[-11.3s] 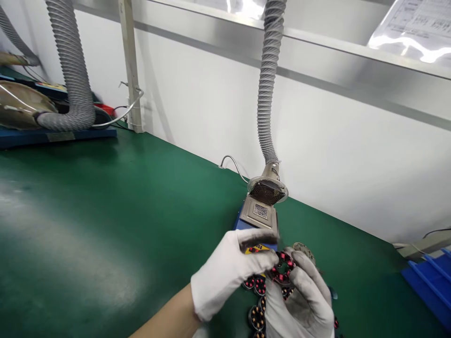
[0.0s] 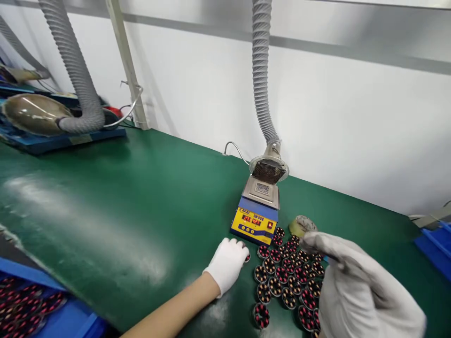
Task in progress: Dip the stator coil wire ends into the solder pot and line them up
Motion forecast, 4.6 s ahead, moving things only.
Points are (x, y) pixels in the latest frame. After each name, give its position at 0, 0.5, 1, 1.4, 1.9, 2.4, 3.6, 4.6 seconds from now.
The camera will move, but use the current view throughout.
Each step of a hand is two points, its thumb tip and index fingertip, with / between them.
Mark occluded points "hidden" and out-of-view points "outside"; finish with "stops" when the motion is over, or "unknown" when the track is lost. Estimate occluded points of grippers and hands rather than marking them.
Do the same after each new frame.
ring stator with pink coils: (245, 256) (297, 216) (281, 230) (280, 227) (275, 216) (273, 224) (280, 224) (272, 223)
left hand: (240, 258)/(244, 258) (290, 233)/(288, 198) (289, 229)/(289, 219) (279, 225)/(285, 217) (270, 215)/(281, 217) (279, 232)/(291, 217) (281, 246)/(279, 206) (267, 217)/(271, 217)
right hand: (340, 253)/(332, 247) (304, 222)/(298, 212) (287, 235)/(286, 224) (339, 225)/(332, 222) (276, 222)/(275, 207) (280, 217)/(267, 208) (296, 217)/(276, 209) (284, 224)/(268, 210)

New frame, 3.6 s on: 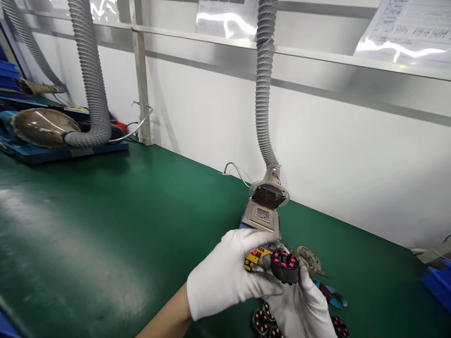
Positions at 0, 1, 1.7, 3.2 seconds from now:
ring stator with pink coils: (285, 266) (277, 265) (282, 252) (270, 262)
left hand: (287, 294)/(284, 244) (272, 259)/(276, 259) (262, 249)/(264, 242) (264, 242)/(261, 223)
right hand: (301, 258)/(279, 246) (289, 267)/(271, 246) (270, 259)/(289, 245) (263, 272)/(285, 269)

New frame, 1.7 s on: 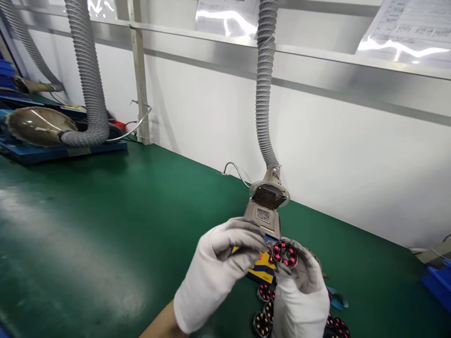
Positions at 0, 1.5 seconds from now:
ring stator with pink coils: (285, 254) (273, 267)
left hand: (265, 253)/(267, 246) (267, 245)/(264, 226)
right hand: (272, 262)/(291, 248) (265, 275)/(289, 274)

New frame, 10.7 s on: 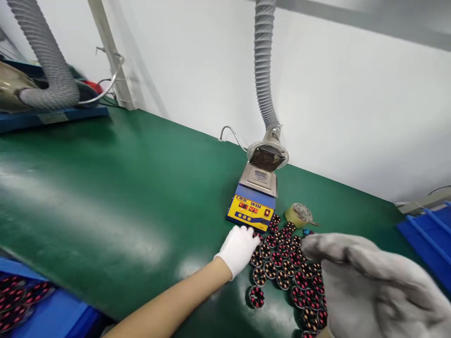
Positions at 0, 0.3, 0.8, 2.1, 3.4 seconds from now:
ring stator with pink coils: hidden (268, 205) (289, 213) (279, 215) (270, 209)
left hand: (250, 243)/(255, 243) (260, 210)/(265, 208) (271, 216)/(298, 191) (271, 209)/(278, 211) (282, 197)/(277, 203)
right hand: (381, 287)/(369, 266) (319, 204)/(320, 192) (280, 214)/(290, 204) (354, 215)/(338, 213) (280, 205)/(272, 197)

